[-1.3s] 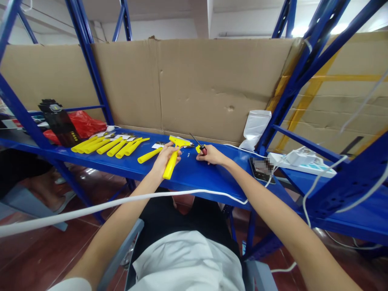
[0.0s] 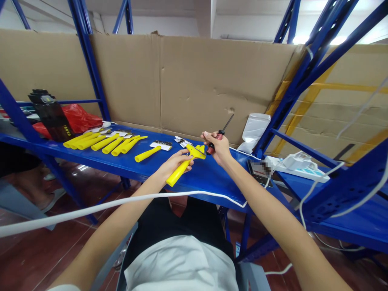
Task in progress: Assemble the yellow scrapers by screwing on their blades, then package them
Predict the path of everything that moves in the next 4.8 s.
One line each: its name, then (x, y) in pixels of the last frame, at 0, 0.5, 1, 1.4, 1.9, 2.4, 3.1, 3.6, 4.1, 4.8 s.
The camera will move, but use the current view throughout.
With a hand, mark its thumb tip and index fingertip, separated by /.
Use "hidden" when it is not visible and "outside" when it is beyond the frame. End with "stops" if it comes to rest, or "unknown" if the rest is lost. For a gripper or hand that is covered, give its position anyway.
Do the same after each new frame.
red and black screwdriver: (219, 135) (214, 137) (207, 140) (206, 141) (206, 141) (206, 141) (237, 128) (277, 146) (276, 145) (256, 157)
right hand: (203, 132)/(214, 137) (195, 139)/(209, 139) (189, 148)/(204, 146) (189, 149)/(204, 147) (190, 149)/(204, 147) (190, 149)/(204, 148) (227, 126)/(235, 127) (269, 145)/(270, 143) (278, 151)/(288, 138) (255, 162)/(264, 153)

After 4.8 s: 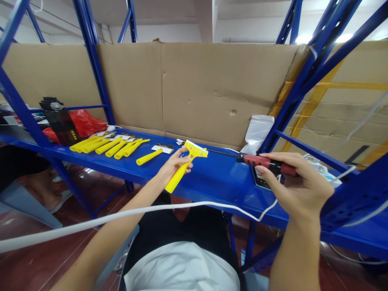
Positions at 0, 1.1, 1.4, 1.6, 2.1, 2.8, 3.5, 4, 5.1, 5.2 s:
red and black screwdriver: (257, 161) (240, 164) (241, 164) (241, 162) (238, 162) (235, 160) (232, 158) stops
right hand: (255, 166)/(264, 157) (239, 166)/(241, 160) (238, 166)/(244, 159) (238, 164)/(245, 157) (236, 167)/(242, 157) (229, 162)/(244, 151) (226, 163)/(242, 151) (226, 160)/(245, 151) (225, 163)/(241, 151) (225, 162)/(240, 152)

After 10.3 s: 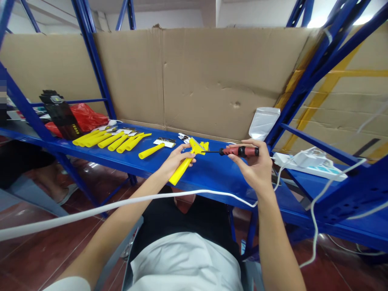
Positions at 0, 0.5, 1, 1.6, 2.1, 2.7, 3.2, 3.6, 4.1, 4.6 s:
red and black screwdriver: (233, 150) (235, 151) (234, 153) (264, 143) (259, 145) (240, 152) (240, 153) (239, 153) (232, 156) (235, 154)
right hand: (227, 156)/(242, 143) (229, 153)/(245, 145) (227, 156)/(239, 147) (266, 141)/(285, 145) (260, 144)/(280, 147) (233, 154)/(254, 150) (232, 155)/(252, 150) (232, 157)/(251, 152) (224, 162)/(242, 157) (227, 158)/(248, 151)

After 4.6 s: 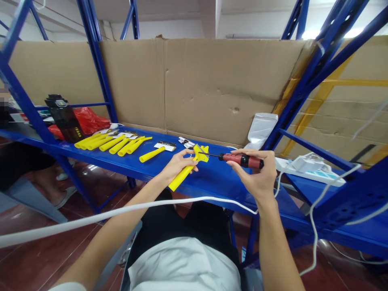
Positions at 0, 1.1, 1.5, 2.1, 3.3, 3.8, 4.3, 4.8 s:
right hand: (227, 162)/(247, 156) (229, 162)/(244, 150) (230, 160)/(244, 148) (229, 161)/(243, 151) (227, 162)/(246, 148) (226, 161)/(248, 147) (227, 162)/(244, 149) (227, 159)/(242, 152)

